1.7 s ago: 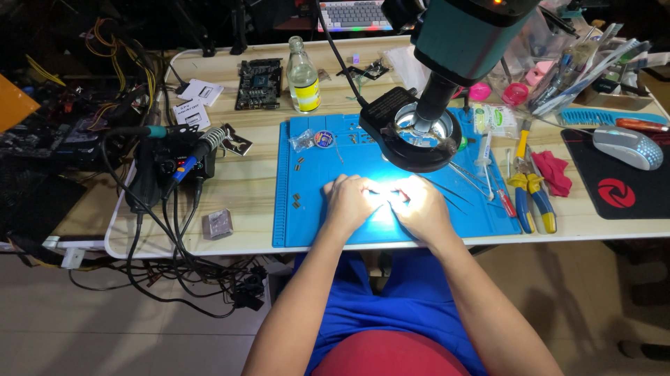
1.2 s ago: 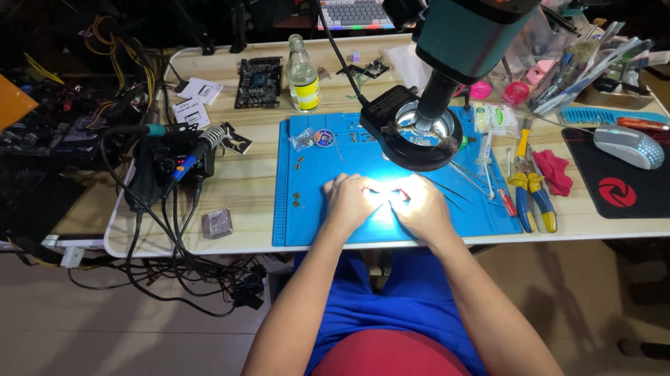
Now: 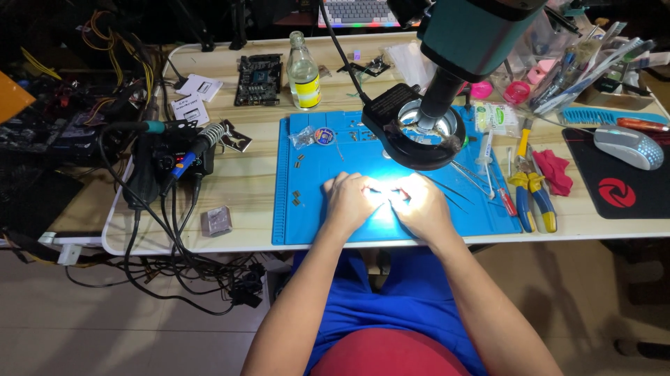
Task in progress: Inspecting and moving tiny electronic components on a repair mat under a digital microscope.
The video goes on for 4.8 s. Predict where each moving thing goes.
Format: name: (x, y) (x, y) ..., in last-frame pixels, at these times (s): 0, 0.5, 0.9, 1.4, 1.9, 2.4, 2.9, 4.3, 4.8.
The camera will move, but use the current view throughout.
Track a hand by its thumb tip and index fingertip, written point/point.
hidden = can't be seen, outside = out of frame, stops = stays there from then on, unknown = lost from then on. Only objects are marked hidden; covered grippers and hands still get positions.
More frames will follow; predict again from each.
left hand: (370, 195)/(380, 194) (370, 196)/(379, 196) (371, 196)/(379, 195) (369, 197)/(378, 196) (368, 193)/(368, 202) (367, 192)/(365, 203) (377, 197)/(379, 191) stops

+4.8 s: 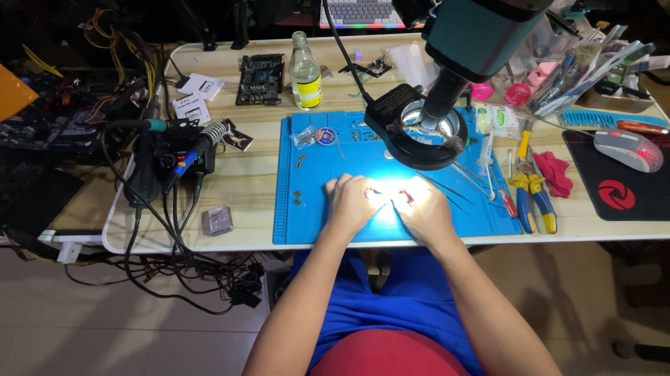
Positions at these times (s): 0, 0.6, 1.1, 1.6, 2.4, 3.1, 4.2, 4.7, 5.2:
tiny gray electronic component: (383, 191) (383, 191) (384, 191) (384, 192) (384, 193) (385, 188) hidden (353, 188) (355, 187)
left hand: (372, 196)/(380, 195) (375, 196)/(381, 194) (372, 195)/(379, 195) (368, 193)/(378, 195) (373, 196)/(378, 197) (376, 192)/(379, 189) (371, 193)/(372, 182) (346, 193)/(349, 182) (365, 199)/(362, 203)
right hand: (397, 193)/(402, 198) (400, 193)/(401, 197) (398, 192)/(400, 197) (397, 192)/(402, 198) (400, 191)/(400, 195) (398, 192)/(397, 190) (410, 295)/(403, 292) (374, 228)/(384, 195) (412, 270)/(418, 277)

